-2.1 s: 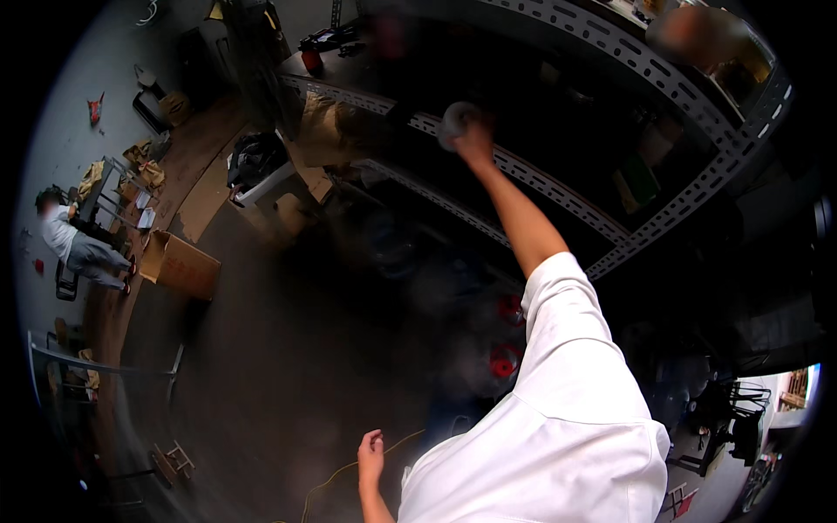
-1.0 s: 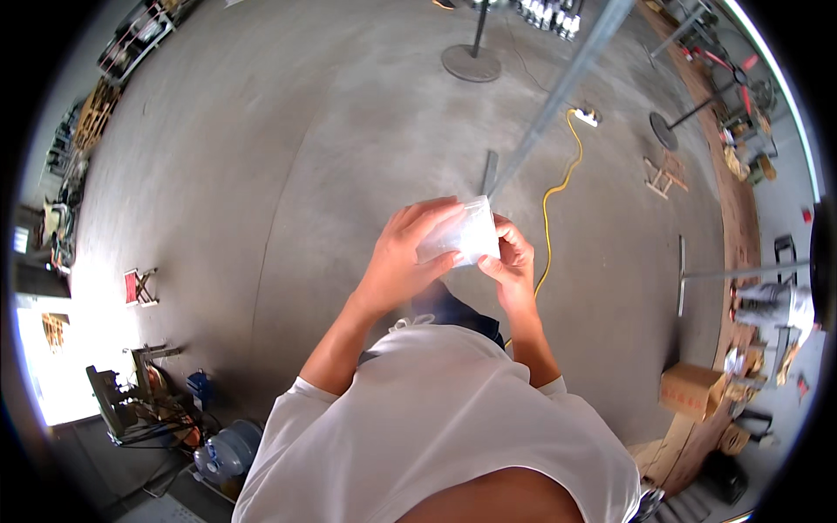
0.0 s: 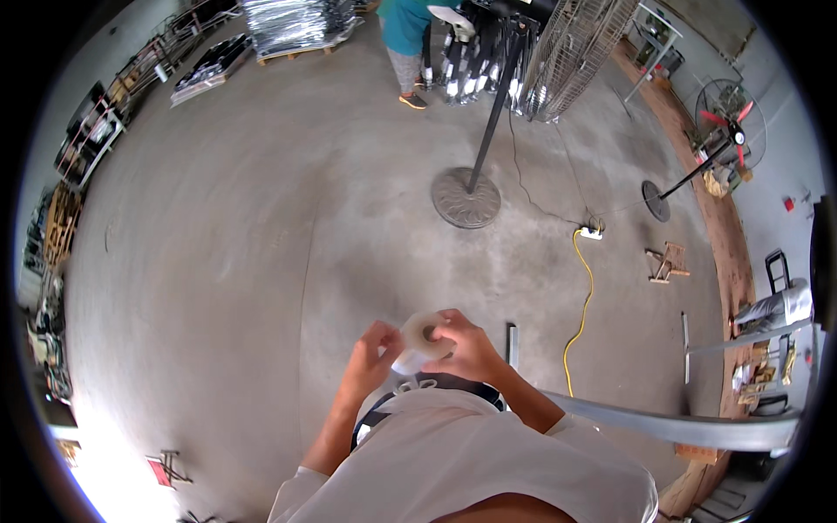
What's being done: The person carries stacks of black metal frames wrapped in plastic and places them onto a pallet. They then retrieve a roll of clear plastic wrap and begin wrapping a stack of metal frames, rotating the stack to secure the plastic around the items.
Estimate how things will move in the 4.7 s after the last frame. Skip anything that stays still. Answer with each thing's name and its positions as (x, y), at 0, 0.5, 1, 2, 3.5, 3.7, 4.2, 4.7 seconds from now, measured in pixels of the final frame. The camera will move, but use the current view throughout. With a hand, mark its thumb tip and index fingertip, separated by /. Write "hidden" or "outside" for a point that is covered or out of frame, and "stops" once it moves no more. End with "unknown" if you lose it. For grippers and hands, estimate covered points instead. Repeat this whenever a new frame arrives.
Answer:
roll of clear plastic wrap: (424, 340) (423, 128) (422, 59) (497, 29) (510, 35) (508, 31) (494, 29) (482, 32)
narrow bundle of black U-shaped metal frames: hidden hidden hidden outside (483, 22) (483, 22) (482, 17) (483, 8)
left hand: (399, 343)/(397, 339) (403, 129)/(403, 123) (408, 57)/(406, 55) (495, 21)/(499, 23) (487, 41)/(487, 43) (488, 40)/(491, 43) (490, 39)/(488, 36) (491, 31)/(480, 33)
right hand: (427, 366)/(436, 339) (420, 144)/(431, 127) (419, 67)/(429, 61) (513, 33)/(505, 35) (508, 34)/(511, 36) (510, 30)/(509, 33) (496, 29)/(492, 30) (498, 27)/(497, 30)

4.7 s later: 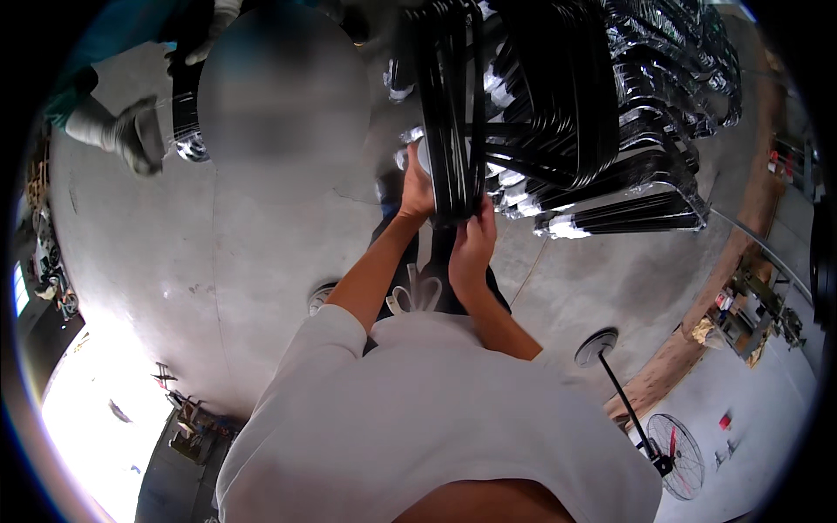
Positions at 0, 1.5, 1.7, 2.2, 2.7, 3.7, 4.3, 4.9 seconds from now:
roll of clear plastic wrap: (429, 157) (391, 248) (397, 238) (389, 202) (370, 147) (285, 224) (383, 161) (281, 192)
narrow bundle of black U-shaped metal frames: (449, 111) (313, 142) (313, 142) (313, 142) (304, 139) (314, 130) (324, 119) (320, 132)
left hand: (455, 178)/(430, 142) (386, 281)/(394, 214) (390, 263)/(389, 206) (334, 239)/(347, 198) (320, 192)/(350, 183) (308, 243)/(277, 226) (324, 131)/(330, 128) (233, 186)/(220, 184)
right hand: (469, 211)/(478, 187) (395, 267)/(402, 200) (407, 254)/(401, 195) (381, 237)/(405, 172) (362, 169)/(365, 125) (349, 170)/(348, 156) (371, 156)/(378, 129) (286, 173)/(280, 173)

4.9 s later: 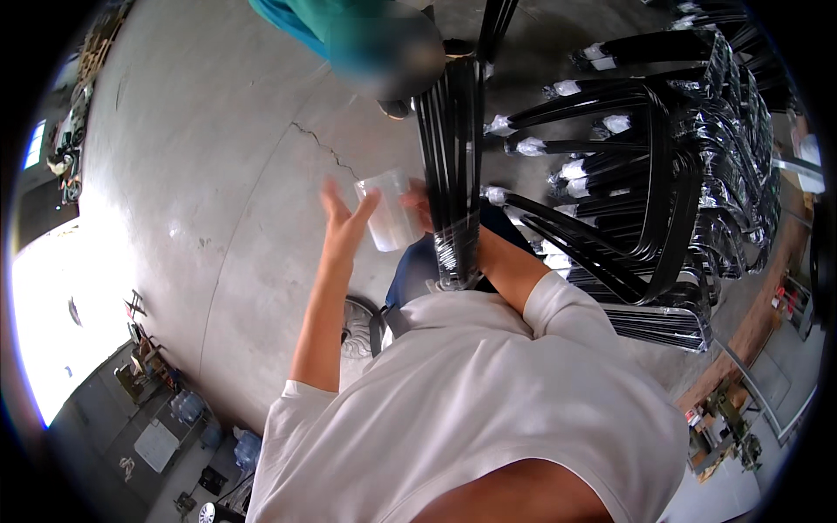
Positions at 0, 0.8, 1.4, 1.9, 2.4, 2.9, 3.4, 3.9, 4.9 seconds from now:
roll of clear plastic wrap: (388, 209) (486, 202) (416, 193) (395, 165) (463, 132) (446, 162) (392, 131) (467, 61) (391, 135)
narrow bundle of black U-shaped metal frames: (451, 170) (451, 170) (476, 178) (462, 166) (462, 166) (494, 173) (462, 174) stops
left hand: (370, 189)/(341, 175) (457, 202)/(448, 189) (510, 148)/(501, 151) (396, 149)/(390, 149) (483, 49)/(492, 54) (533, 85)/(521, 102) (394, 127)/(402, 129) (419, 76)/(419, 82) (384, 128)/(395, 145)
right hand: (404, 194)/(392, 189) (489, 184)/(488, 161) (450, 175)/(438, 179) (440, 148)/(434, 148) (464, 119)/(456, 96) (466, 150)/(455, 151) (420, 133)/(407, 131) (473, 41)/(460, 52) (417, 131)/(407, 133)

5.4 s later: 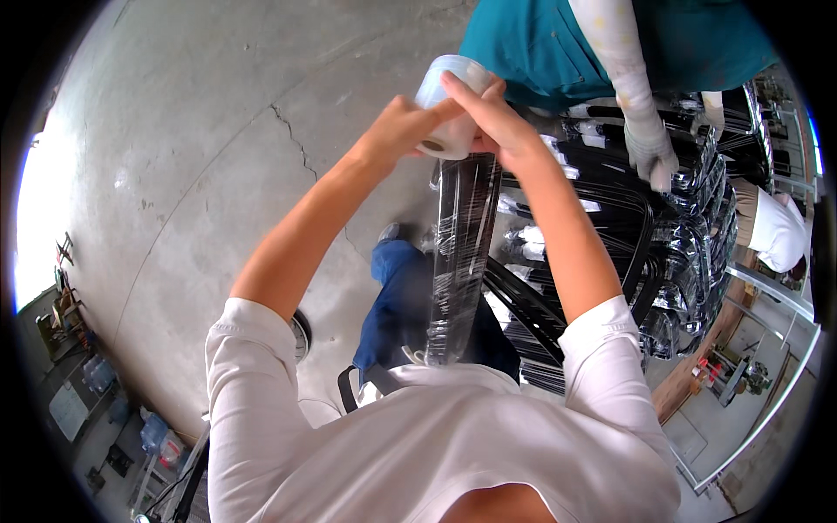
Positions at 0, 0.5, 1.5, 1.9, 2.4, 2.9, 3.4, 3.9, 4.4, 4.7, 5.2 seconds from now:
roll of clear plastic wrap: (451, 106) (518, 96) (362, 157) (402, 125) (491, 95) (438, 224) (410, 215) (375, 215) (351, 170) (365, 151) (397, 112)
narrow bundle of black U-shaped metal frames: (462, 242) (482, 246) (417, 245) (417, 245) (514, 231) (477, 237) (477, 237) (414, 256) stops
left hand: (453, 103)/(435, 118) (497, 132)/(500, 143) (360, 134)/(373, 145) (401, 86)/(415, 104) (490, 145)/(497, 150) (409, 187)/(388, 196) (393, 203)/(417, 199) (371, 206)/(387, 204) (323, 167)/(353, 154) (337, 150)/(363, 137) (374, 103)/(401, 100)
right hand: (447, 79)/(477, 79) (527, 64)/(508, 75) (458, 88)/(456, 104) (379, 79)/(389, 104) (481, 60)/(472, 90) (448, 199)/(431, 218) (443, 173)/(437, 184) (382, 160)/(390, 166) (383, 158)/(396, 163) (385, 154)/(392, 147) (386, 154)/(391, 157)

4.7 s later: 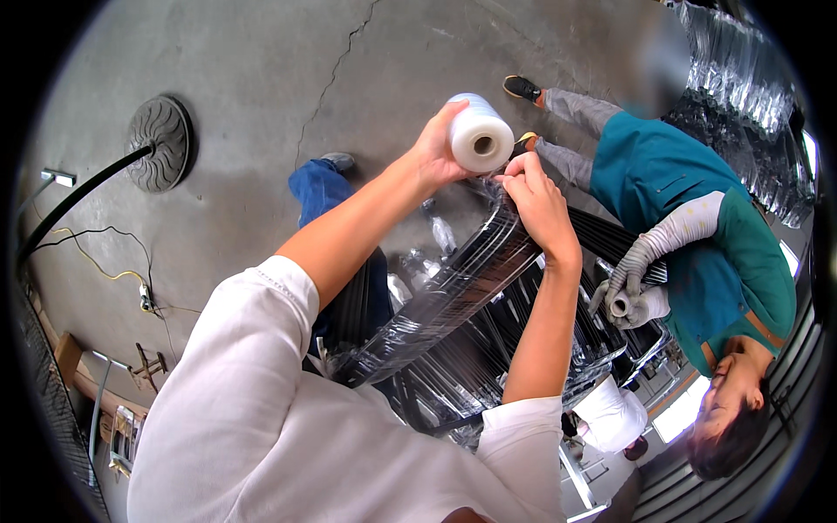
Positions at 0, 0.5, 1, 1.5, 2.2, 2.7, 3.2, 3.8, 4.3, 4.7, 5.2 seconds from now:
roll of clear plastic wrap: (477, 132) (519, 133) (448, 97) (332, 224) (479, 227) (509, 252) (525, 295) (524, 273) (534, 309) (588, 362) (637, 367)
narrow bundle of black U-shaped metal frames: (449, 290) (447, 295) (449, 284) (459, 313) (482, 308) (504, 341) (507, 355) (506, 348) (511, 353) (546, 377) (595, 374)
left hand: (464, 100)/(490, 120) (523, 109)/(529, 129) (453, 80)/(456, 89) (297, 200)/(356, 214) (491, 203)/(508, 213) (527, 244)/(531, 242) (543, 302)/(546, 281) (542, 281)/(544, 258) (562, 309)/(545, 297) (608, 373)/(588, 346) (661, 367)/(640, 360)
right hand: (513, 179)/(514, 174) (514, 181)/(500, 175) (475, 143)/(463, 140) (481, 216)/(495, 219) (339, 350)/(353, 342) (409, 355)/(406, 327) (429, 360)/(427, 336) (429, 356)/(426, 330) (438, 373)/(439, 354) (482, 398)/(477, 384) (563, 385)/(553, 378)

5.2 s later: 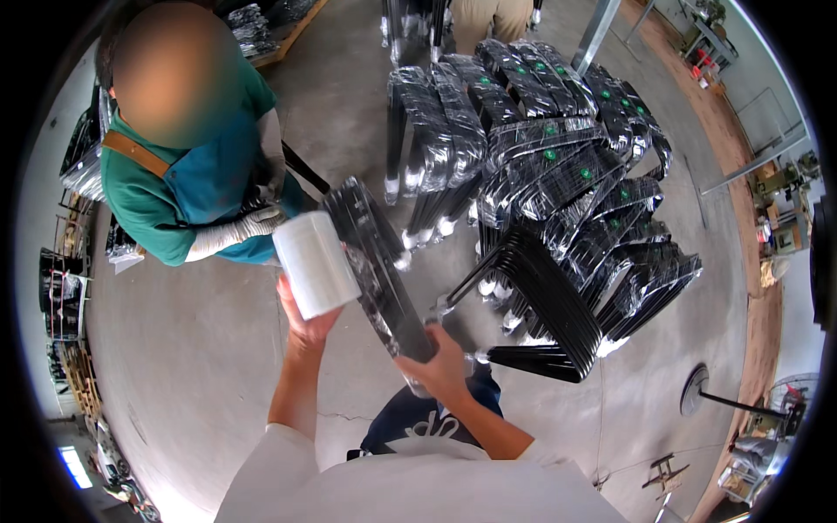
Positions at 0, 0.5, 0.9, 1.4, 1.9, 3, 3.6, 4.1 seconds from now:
roll of clear plastic wrap: (316, 264) (346, 155) (373, 141) (394, 345) (513, 345) (422, 423) (418, 463) (489, 489)
narrow bundle of black U-shaped metal frames: (379, 281) (385, 199) (408, 158) (408, 158) (408, 158) hidden hidden hidden
wide bundle of black U-shaped metal frames: (552, 298) (552, 298) (552, 298) (552, 298) (546, 300) (458, 391) (451, 404) (450, 398)
left hand: (275, 274)/(316, 236) (318, 152)/(354, 145) (349, 138)/(381, 134) (377, 342)/(417, 333) (494, 342)/(527, 327) (396, 438)/(423, 399) (402, 481)/(416, 438) (465, 506)/(454, 491)
right hand: (399, 356)/(417, 335) (393, 238)/(399, 229) (428, 206)/(449, 196) (652, 460)/(655, 448) (572, 304)/(575, 306) (469, 448)/(463, 416) (476, 455)/(478, 441) (503, 504)/(476, 468)

